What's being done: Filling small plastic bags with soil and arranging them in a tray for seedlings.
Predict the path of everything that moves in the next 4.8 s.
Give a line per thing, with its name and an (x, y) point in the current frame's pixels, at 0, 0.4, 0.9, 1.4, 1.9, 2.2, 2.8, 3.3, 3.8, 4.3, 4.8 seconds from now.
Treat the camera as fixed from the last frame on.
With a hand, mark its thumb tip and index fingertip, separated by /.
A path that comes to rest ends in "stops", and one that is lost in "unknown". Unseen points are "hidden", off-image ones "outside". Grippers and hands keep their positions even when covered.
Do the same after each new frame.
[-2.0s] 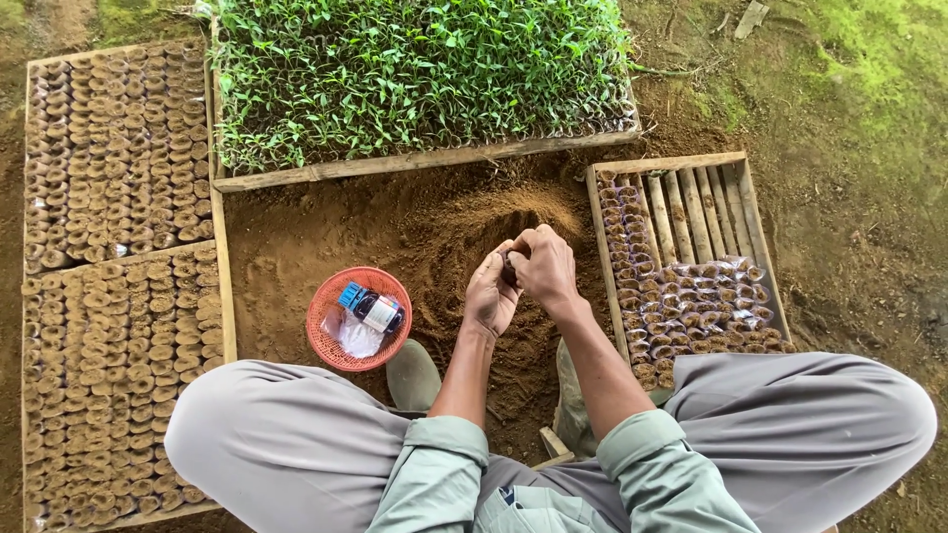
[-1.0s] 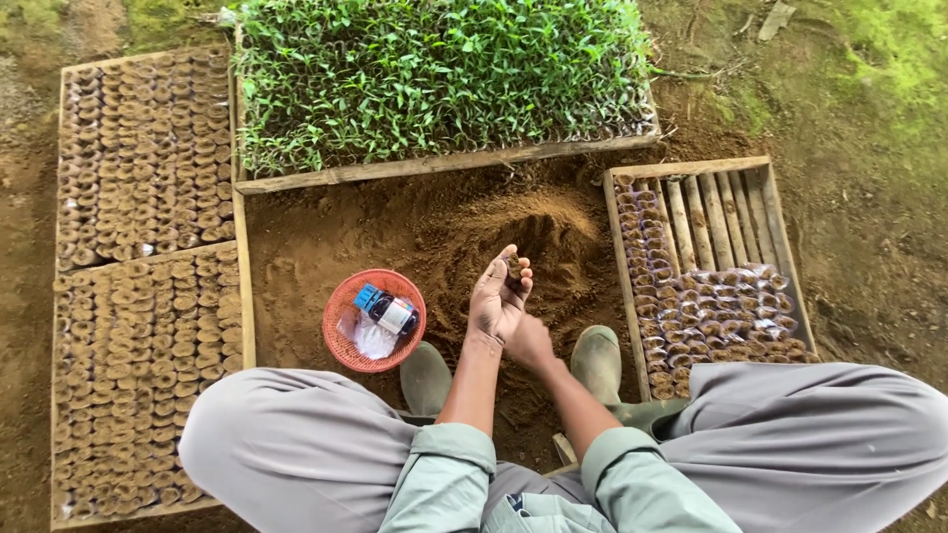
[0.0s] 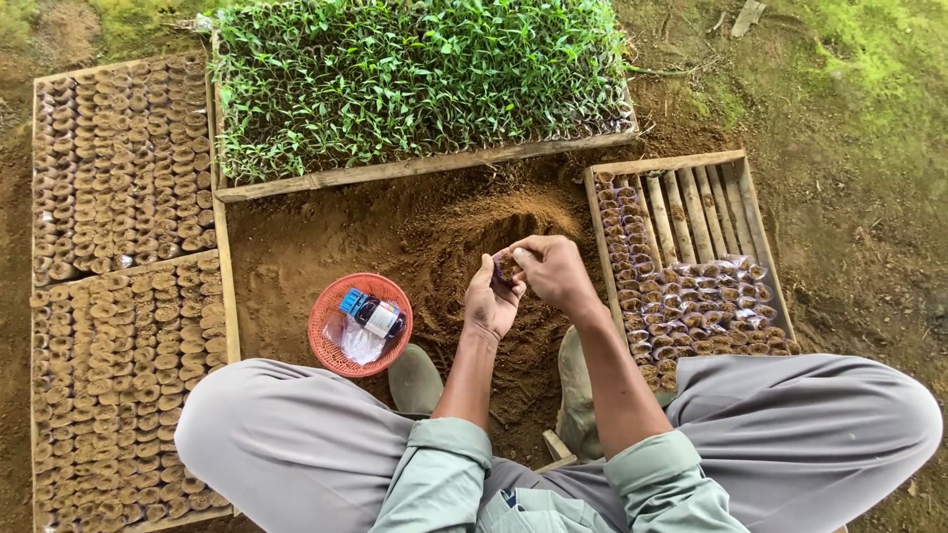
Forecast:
small soil-filled plastic bag: (507, 268) (507, 268) (513, 264) (523, 260) (534, 270) (542, 277) (548, 282) (586, 244) (605, 185) (581, 186) (578, 182)
left hand: (480, 251)/(509, 247) (489, 251)/(511, 245) (489, 248)/(512, 247) (496, 245)/(518, 242) (493, 246)/(530, 247) (528, 264)/(527, 246) (537, 270)/(534, 254) (548, 230)/(554, 229) (567, 197)/(572, 181) (557, 183)/(573, 176) (551, 186)/(568, 174)
right hand: (519, 255)/(510, 253) (502, 257)/(510, 245) (518, 247)/(521, 243) (545, 251)/(549, 254) (545, 272)/(540, 264) (558, 274)/(550, 271) (565, 275)/(560, 274) (590, 240)/(587, 235) (611, 185)/(607, 180) (580, 186)/(577, 182) (582, 181)/(575, 177)

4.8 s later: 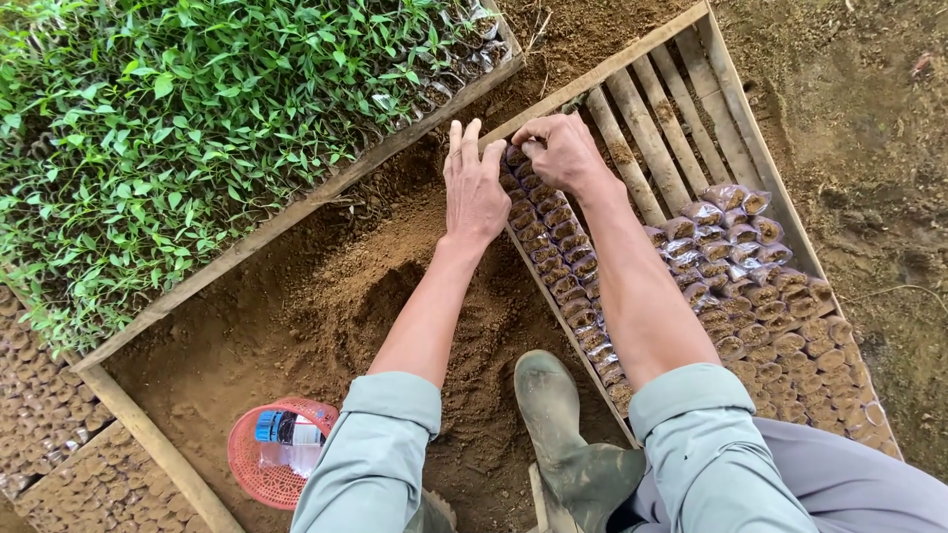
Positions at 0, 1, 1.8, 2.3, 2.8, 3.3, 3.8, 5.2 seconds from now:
small soil-filled plastic bag: (521, 151) (517, 158) (560, 141) stops
small clear plastic seedling bag: hidden hidden hidden hidden hidden hidden (276, 408) (442, 373)
left hand: (483, 175)/(502, 145) (483, 179)/(496, 150) (452, 275)/(462, 246) (482, 386)/(477, 380) (428, 407)/(432, 391) (378, 382)/(381, 384) (362, 370)/(360, 368) (441, 363)/(439, 365)
right hand: (528, 146)/(515, 145) (522, 152)/(503, 155) (542, 145)/(537, 136) (464, 353)/(454, 345) (381, 373)/(388, 364) (319, 398)/(314, 398) (280, 407)/(280, 401) (445, 389)/(446, 388)

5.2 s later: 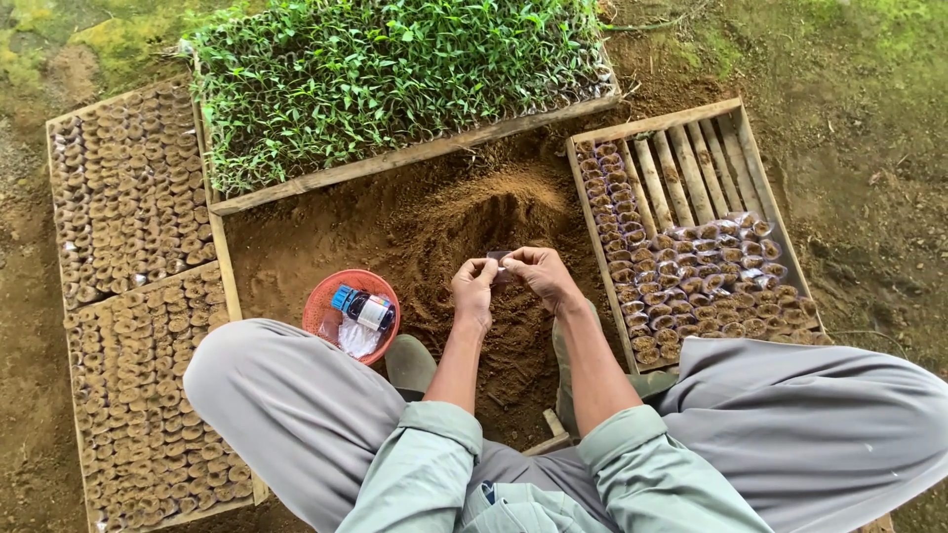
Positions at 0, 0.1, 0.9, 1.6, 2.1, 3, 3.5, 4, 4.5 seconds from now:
small clear plastic seedling bag: (498, 259) (501, 262) (506, 263) (496, 274) (497, 279) (508, 264) (505, 275) (497, 276) (486, 281)
left hand: (493, 260)/(491, 262) (495, 261)/(494, 263) (503, 266)/(501, 260) (488, 278)/(485, 277) (497, 285)/(497, 290) (479, 270)/(485, 272) (492, 264)/(492, 270) (495, 271)/(488, 274) (477, 272)/(475, 276)
right hand: (503, 262)/(503, 263) (508, 262)/(508, 264) (507, 265)/(506, 268) (503, 276)/(506, 286) (500, 280)/(504, 286) (513, 266)/(512, 262) (508, 275)/(506, 268) (505, 275)/(504, 269) (498, 282)/(494, 274)

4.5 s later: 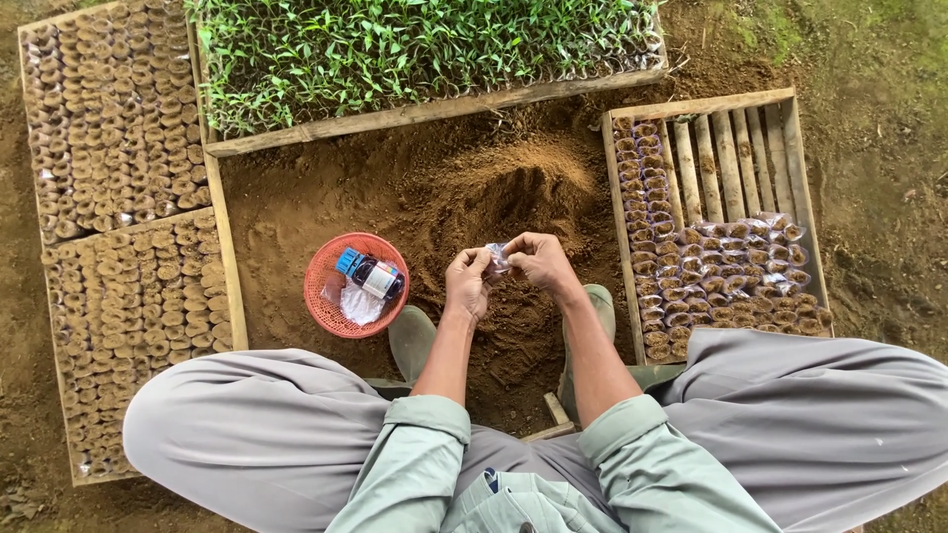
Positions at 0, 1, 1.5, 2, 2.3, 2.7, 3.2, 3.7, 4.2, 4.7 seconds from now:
small clear plastic seedling bag: (496, 256) (451, 262) (460, 261) (463, 253) (469, 248) (477, 241) (472, 246) (464, 255) (457, 260) (466, 254)
left hand: (487, 246)/(485, 250) (450, 253)/(439, 253) (454, 254)/(444, 246) (439, 254)/(437, 252) (455, 250)/(461, 239) (465, 249)/(458, 238) (473, 252)/(473, 257) (463, 260)/(466, 265) (455, 267)/(459, 264) (465, 260)/(468, 257)
right hand: (510, 259)/(506, 250) (473, 265)/(478, 265) (465, 261)/(473, 268) (478, 259)/(480, 265) (484, 253)/(483, 259) (482, 251)/(481, 258) (481, 254)/(481, 261) (479, 255)/(481, 261) (473, 290)/(473, 283) (493, 246)/(484, 238)

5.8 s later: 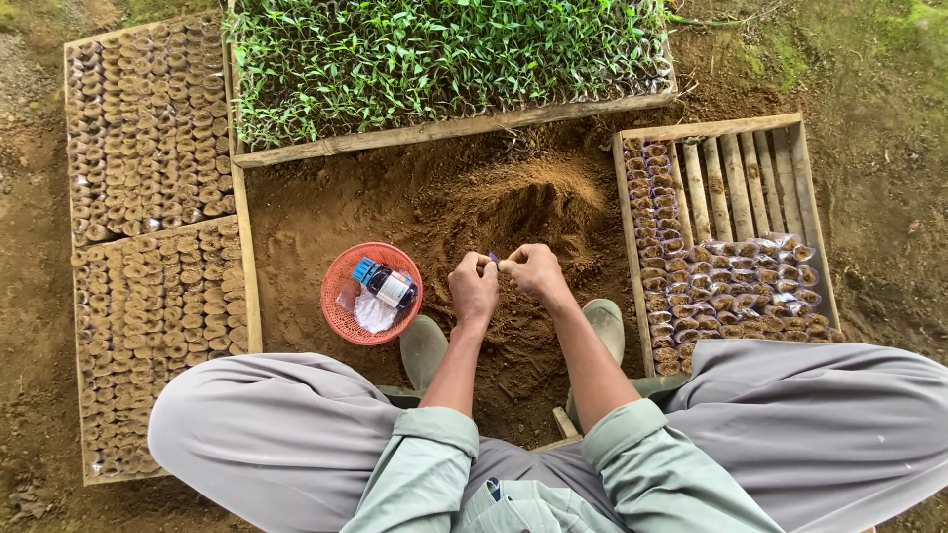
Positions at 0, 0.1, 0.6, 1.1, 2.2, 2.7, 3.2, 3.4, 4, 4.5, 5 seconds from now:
small clear plastic seedling bag: (492, 261) (490, 261) (500, 258) (494, 263) (465, 266) (479, 256) (476, 250) (476, 252) (482, 257) (477, 258) (475, 248)
left hand: (492, 266)/(495, 266) (490, 268)/(494, 267) (484, 267)/(487, 269) (480, 256)/(481, 248) (450, 254)/(457, 245) (459, 243)/(470, 235) (463, 239)/(471, 230) (464, 239)/(472, 228) (466, 245)/(476, 236) (457, 247)/(473, 236) (453, 238)/(468, 231)
right hand: (502, 269)/(506, 267) (501, 273)/(503, 266) (506, 257)/(506, 247) (509, 266)/(509, 253) (469, 307)/(471, 282) (522, 250)/(515, 249) (491, 243)/(484, 238) (489, 245)/(486, 238) (517, 228)/(520, 221) (486, 255)/(488, 219) (511, 264)/(509, 257)

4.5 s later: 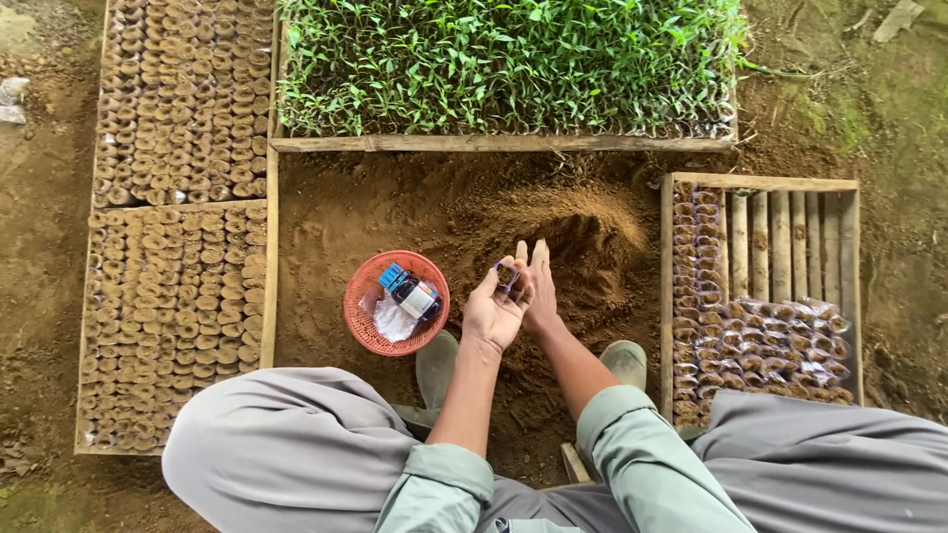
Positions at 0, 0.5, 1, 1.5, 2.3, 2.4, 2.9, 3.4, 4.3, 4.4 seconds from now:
small clear plastic seedling bag: (508, 281) (508, 271) (516, 273) (520, 277) (520, 281) (520, 281) (520, 281) (529, 289) (494, 273) (493, 270)
left hand: (490, 267)/(508, 259) (487, 258)/(503, 253) (499, 258)/(512, 256) (508, 259)/(518, 257) (507, 262)/(521, 260) (506, 262)/(520, 259) (506, 259)/(518, 261) (516, 268)/(529, 269) (475, 260)/(490, 253) (475, 258)/(489, 251)
right hand: (515, 278)/(523, 241) (537, 290)/(536, 281) (545, 266)/(536, 260) (540, 278)/(531, 266) (529, 291)/(527, 284) (528, 287)/(531, 282) (526, 291)/(529, 284) (531, 288)/(534, 283) (513, 270)/(522, 260) (507, 280)/(512, 272)

